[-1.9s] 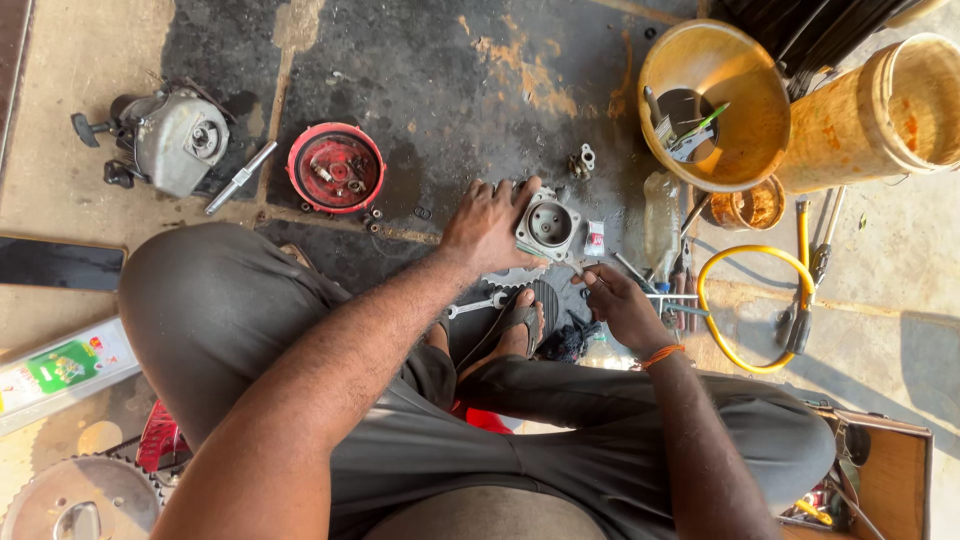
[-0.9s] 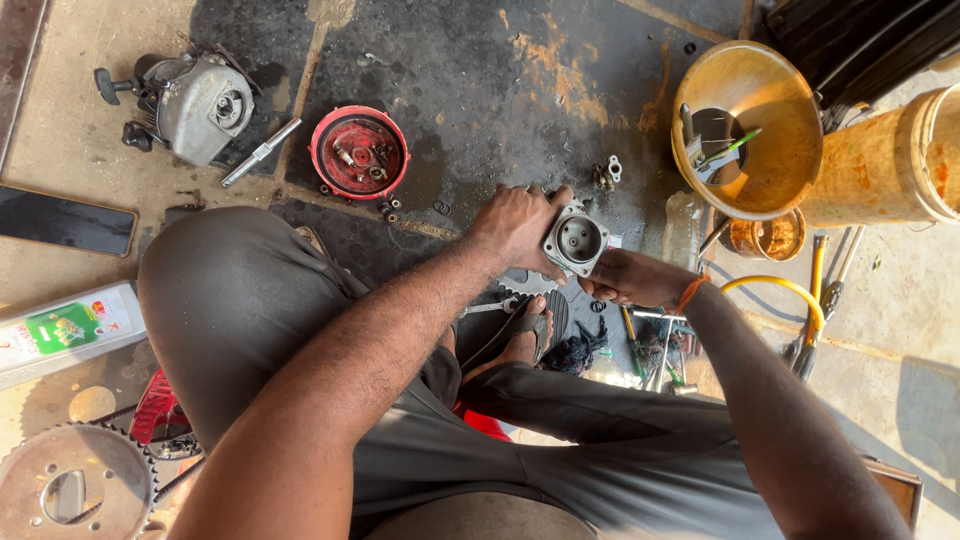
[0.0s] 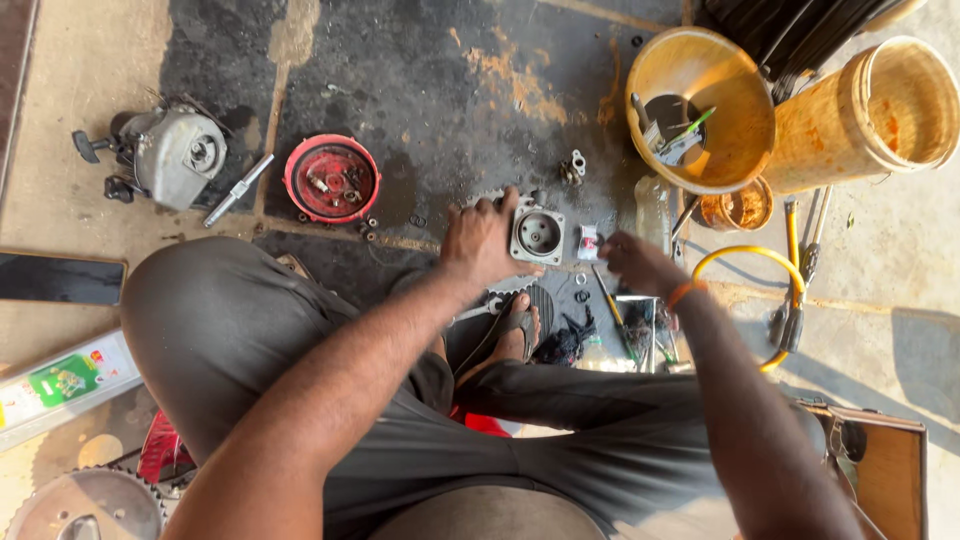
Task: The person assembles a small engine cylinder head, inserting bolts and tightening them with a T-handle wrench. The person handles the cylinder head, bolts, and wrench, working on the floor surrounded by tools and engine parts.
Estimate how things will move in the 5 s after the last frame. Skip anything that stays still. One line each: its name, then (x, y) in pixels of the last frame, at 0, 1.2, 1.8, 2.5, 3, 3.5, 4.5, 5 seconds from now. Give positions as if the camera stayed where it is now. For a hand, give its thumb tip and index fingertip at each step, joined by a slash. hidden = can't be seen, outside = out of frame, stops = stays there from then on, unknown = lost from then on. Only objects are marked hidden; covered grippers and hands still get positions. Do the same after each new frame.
grey metal engine housing with round flange: (526, 235) (544, 234) stops
small steel spanner: hidden (565, 268) (569, 272) (577, 259) (562, 262) (547, 266) (586, 252) (558, 271)
left hand: (534, 275)/(506, 185) (535, 290)/(512, 198) (532, 291)/(511, 199) (534, 289)/(510, 198) (531, 291)/(511, 202) (514, 258)/(515, 196) (531, 286)/(519, 194) (529, 287)/(519, 197)
right hand: (599, 260)/(594, 260) (567, 261)/(568, 270) (566, 259)/(563, 266) (589, 260)/(583, 261) (581, 239)/(578, 241) (544, 273)/(530, 279) (594, 250)/(580, 248) (561, 271)/(554, 279)

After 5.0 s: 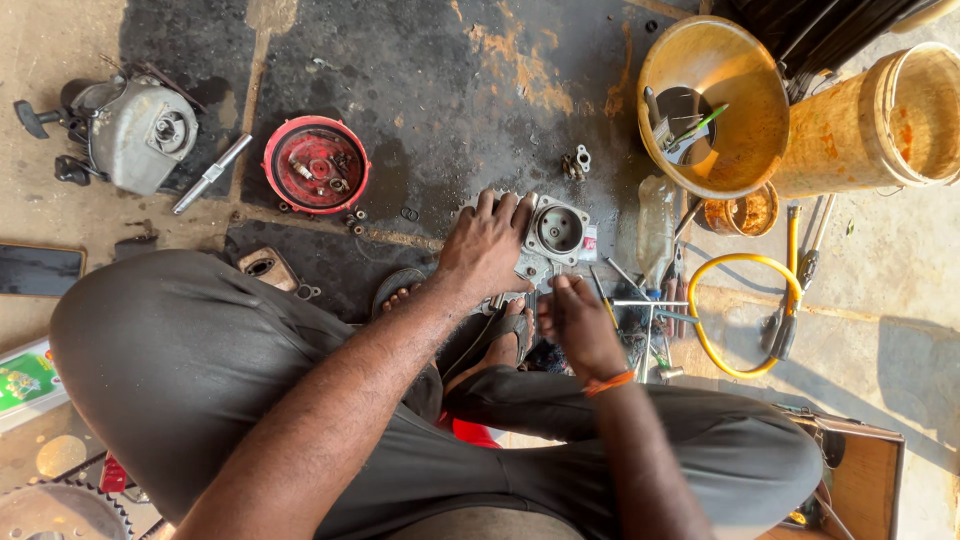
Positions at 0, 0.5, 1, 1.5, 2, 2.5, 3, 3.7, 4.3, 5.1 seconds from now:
small steel spanner: (557, 276) (564, 292) (580, 268) (562, 281) (577, 285) (575, 277) (568, 281) (542, 282) (573, 276) hidden
left hand: (525, 290)/(519, 195) (525, 291)/(520, 191) (527, 289)/(522, 192) (526, 292)/(523, 194) (527, 293)/(521, 191) (528, 295)/(520, 194) (532, 298)/(526, 197) (522, 264)/(522, 196) (532, 286)/(524, 194) (524, 307)/(534, 205)
right hand: (560, 277)/(552, 284) (574, 301)/(558, 315) (594, 257)/(585, 273) (567, 284)/(553, 305) (578, 291)/(566, 314) (577, 274)/(572, 300) (563, 275)/(565, 285) (554, 275)/(542, 288) (570, 263)/(560, 280) (558, 295)/(562, 314)

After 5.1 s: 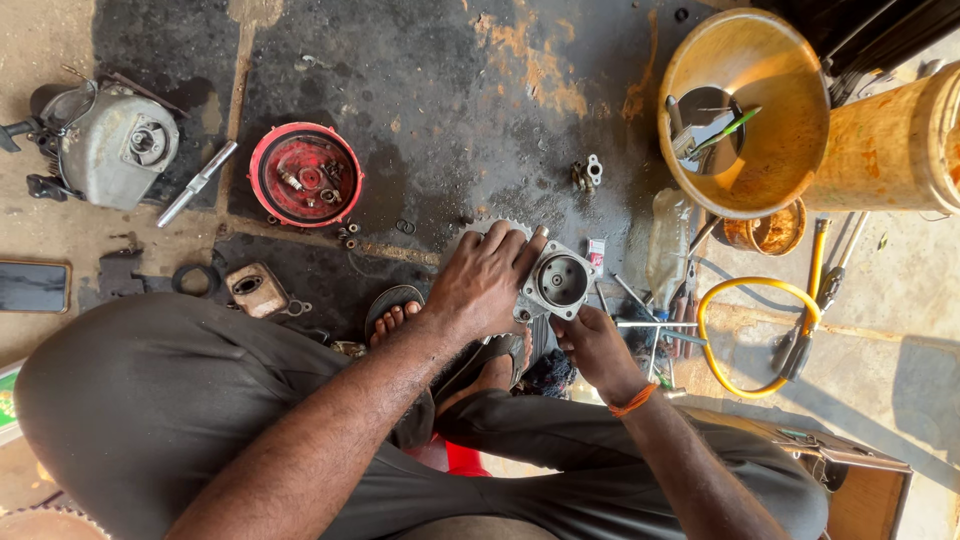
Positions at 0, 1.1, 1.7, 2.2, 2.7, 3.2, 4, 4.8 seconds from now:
grey metal engine housing with round flange: (547, 282) (540, 260) (540, 245) (560, 273) (554, 256) (558, 275) (552, 266) (555, 274)
left hand: (521, 333)/(536, 228) (516, 300)/(507, 196) (515, 193)/(468, 164) (502, 208)/(537, 226) (513, 250)/(532, 236) (525, 260)/(536, 250) (516, 251)/(529, 245) (525, 259)/(535, 250)
right hand: (560, 316)/(562, 336) (564, 301)/(558, 309) (571, 246)/(585, 237) (590, 348)/(569, 311) (584, 335)/(590, 337) (565, 348)/(544, 349) (549, 342)/(525, 368) (557, 348)/(532, 355)

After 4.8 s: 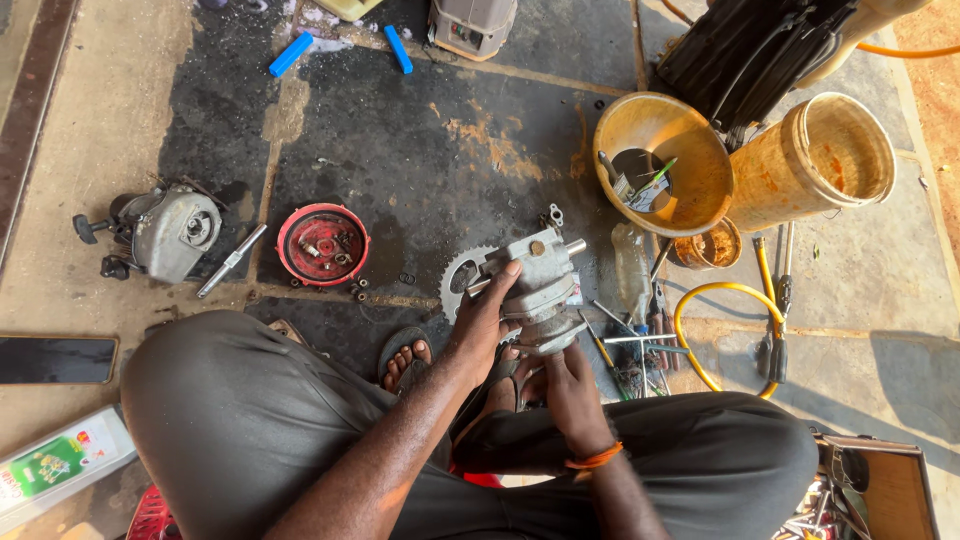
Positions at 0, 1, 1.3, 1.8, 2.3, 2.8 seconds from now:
grey metal engine housing with round flange: (537, 287) (535, 290) (536, 291) (531, 287) (535, 292) (625, 402)
left hand: (509, 272)/(517, 274) (510, 273)/(516, 274) (509, 274)/(518, 276) (500, 271)/(511, 274) (515, 278)/(522, 274) (613, 438)/(607, 356)
right hand: (549, 345)/(529, 357) (549, 352)/(526, 363) (549, 351)/(526, 365) (553, 345)/(524, 361) (599, 331)/(544, 320) (654, 355)/(601, 331)

